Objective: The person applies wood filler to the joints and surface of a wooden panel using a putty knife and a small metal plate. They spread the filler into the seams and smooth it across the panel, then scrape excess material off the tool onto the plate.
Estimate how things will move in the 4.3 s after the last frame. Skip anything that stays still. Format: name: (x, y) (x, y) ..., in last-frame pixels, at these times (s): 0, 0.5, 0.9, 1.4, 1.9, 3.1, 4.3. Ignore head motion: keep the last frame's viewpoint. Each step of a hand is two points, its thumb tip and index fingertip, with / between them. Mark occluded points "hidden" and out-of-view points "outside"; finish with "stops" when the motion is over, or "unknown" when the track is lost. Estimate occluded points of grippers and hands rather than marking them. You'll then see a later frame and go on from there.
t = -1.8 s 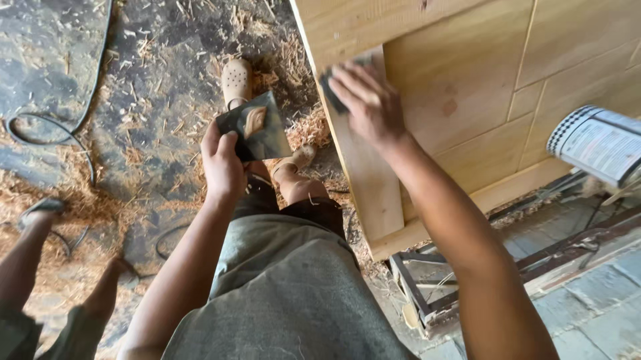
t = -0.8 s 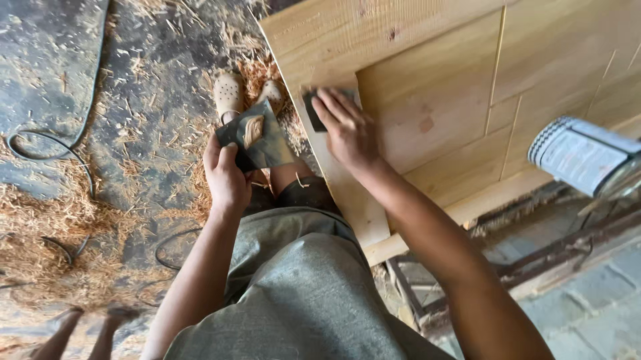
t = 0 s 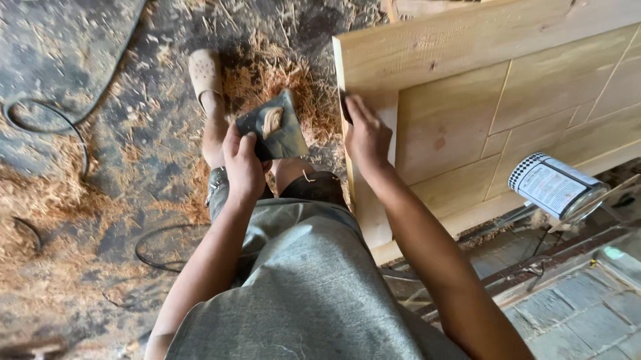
square metal plate with a blob of wood filler: (272, 127) (199, 70) (282, 24) outside outside (408, 59) (394, 72)
small dark putty scraper: (346, 106) (403, 69) (404, 67) (420, 72) (420, 61) (387, 90) (321, 95)
left hand: (251, 135)/(253, 126) (172, 70)/(179, 58) (262, 11)/(276, 4) outside outside (431, 45)/(417, 59) (416, 70)/(412, 73)
right hand: (358, 111)/(348, 96) (407, 92)/(418, 61) (405, 78)/(409, 76) (416, 83)/(424, 66) (406, 54)/(419, 47) (377, 89)/(385, 96) (321, 86)/(324, 99)

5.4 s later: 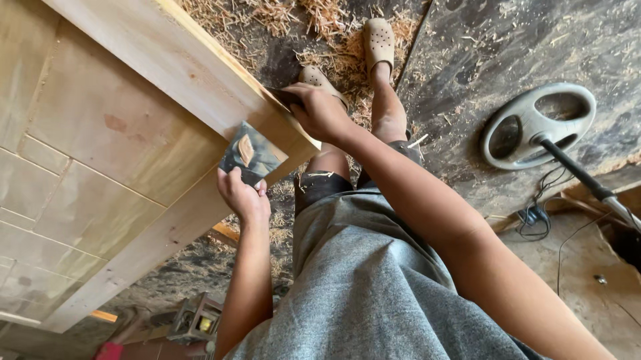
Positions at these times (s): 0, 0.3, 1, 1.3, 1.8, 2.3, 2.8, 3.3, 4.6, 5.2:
square metal plate with a blob of wood filler: (251, 154) (257, 157) (270, 149) (300, 136) (293, 162) (268, 209) (278, 217) (190, 228) (219, 271) (198, 281)
small dark putty scraper: (283, 98) (272, 105) (320, 120) (333, 124) (329, 164) (312, 188) (243, 254) (219, 195) (182, 231) (171, 228)
left hand: (237, 166)/(234, 157) (243, 171)/(240, 162) (258, 167)/(252, 159) (288, 151)/(284, 139) (286, 177)/(278, 165) (269, 226)/(259, 211) (258, 218)/(261, 210) (190, 235)/(187, 229) (221, 279)/(215, 271) (199, 288)/(194, 280)
right hand: (294, 103)/(282, 88) (287, 119)/(271, 100) (328, 128)/(308, 123) (341, 133)/(331, 113) (337, 167)/(320, 151) (317, 189)/(304, 183) (250, 251)/(242, 259) (226, 197)/(216, 196) (187, 226)/(173, 230) (182, 235)/(171, 224)

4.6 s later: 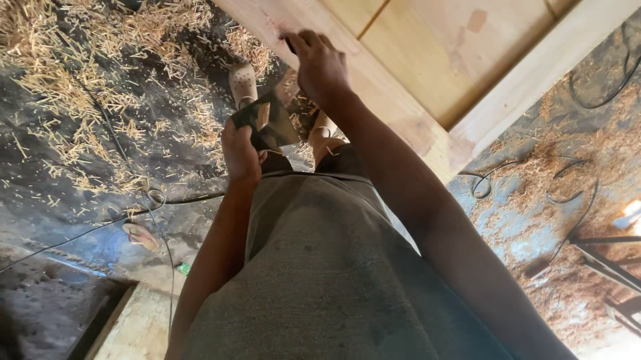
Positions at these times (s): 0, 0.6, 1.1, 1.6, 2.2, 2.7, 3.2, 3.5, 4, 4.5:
square metal plate with a blob of wood filler: (264, 121) (166, 63) (150, 51) (152, 65) (153, 57) (183, 70) (231, 32) (218, 13) outside outside
small dark putty scraper: (291, 43) (291, 24) (259, 58) outside (333, 32) (343, 52) (256, 20) (267, 20) outside outside
left hand: (248, 125)/(254, 111) (144, 66)/(157, 52) (124, 50)/(139, 37) (127, 59)/(140, 47) (129, 54)/(146, 42) (158, 64)/(175, 54) (195, 38)/(201, 27) (191, 7)/outside outside outside
right hand: (308, 55)/(291, 29) (292, 46)/(299, 24) (272, 69)/(260, 43) (245, 19)/outside (340, 32)/(334, 24) (347, 73)/(347, 55) (260, 39)/(257, 10) (268, 30)/(257, 11) outside outside

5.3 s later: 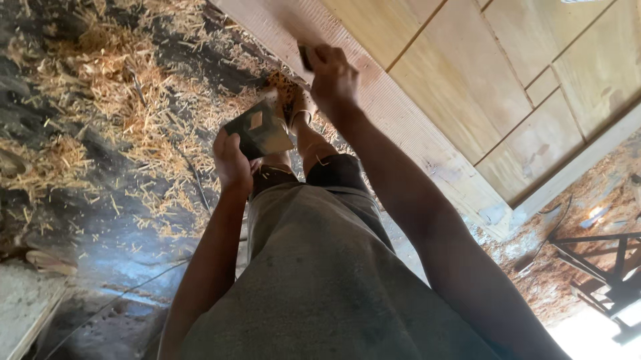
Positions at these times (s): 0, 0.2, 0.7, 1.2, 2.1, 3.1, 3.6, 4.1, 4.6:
square metal plate with a blob of wood filler: (258, 129) (259, 132) (270, 135) (279, 135) (212, 115) (140, 92) (137, 29) outside outside
small dark putty scraper: (306, 57) (307, 89) (309, 49) (318, 50) (349, 55) (323, 39) (338, 45) (321, 24) (314, 35)
left hand: (235, 136)/(244, 128) (235, 139)/(245, 129) (248, 139)/(258, 130) (258, 140)/(266, 132) (184, 113)/(198, 105) (106, 85)/(122, 78) (92, 17)/(111, 13) outside outside
right hand: (325, 67)/(311, 48) (322, 93)/(308, 77) (330, 67)/(310, 45) (333, 65)/(325, 56) (349, 54)/(356, 55) (330, 45)/(319, 28) (342, 67)/(351, 50) (331, 33)/(327, 10) (317, 50)/(316, 22)

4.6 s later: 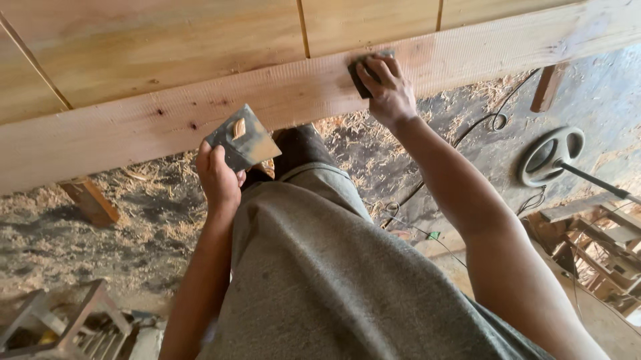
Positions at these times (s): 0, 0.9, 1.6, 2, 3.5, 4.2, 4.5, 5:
square metal plate with a blob of wood filler: (243, 138) (213, 149) (148, 159) (145, 169) (121, 182) (117, 181) (120, 179) (153, 165)
small dark putty scraper: (365, 75) (215, 138) (225, 134) (206, 110) (129, 138) (177, 125) (136, 115) (269, 86)
left hand: (220, 146)/(228, 141) (186, 151)/(199, 149) (125, 168)/(130, 168) (127, 176)/(129, 175) (101, 191)/(100, 199) (98, 188)/(101, 190) (100, 190)/(101, 190) (128, 172)/(133, 166)
right hand: (375, 82)/(358, 65) (229, 131)/(203, 135) (239, 125)/(223, 118) (220, 120)/(210, 105) (148, 138)/(133, 126) (191, 115)/(173, 106) (165, 125)/(139, 101) (273, 84)/(256, 79)

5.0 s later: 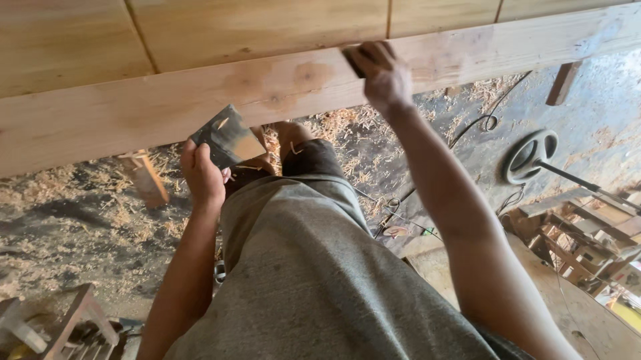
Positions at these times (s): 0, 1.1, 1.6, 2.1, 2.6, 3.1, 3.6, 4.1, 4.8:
square metal plate with a blob of wood filler: (228, 137) (164, 174) (24, 227) (30, 280) outside outside outside outside outside
small dark putty scraper: (355, 61) (200, 178) (2, 159) outside outside outside outside outside outside
left hand: (204, 143)/(209, 138) (153, 193)/(156, 189) (24, 248)/(23, 235) (21, 294)/(20, 281) outside outside outside outside outside
right hand: (359, 58)/(343, 53) (200, 179)/(180, 172) (14, 162)/(7, 158) outside outside outside outside outside outside

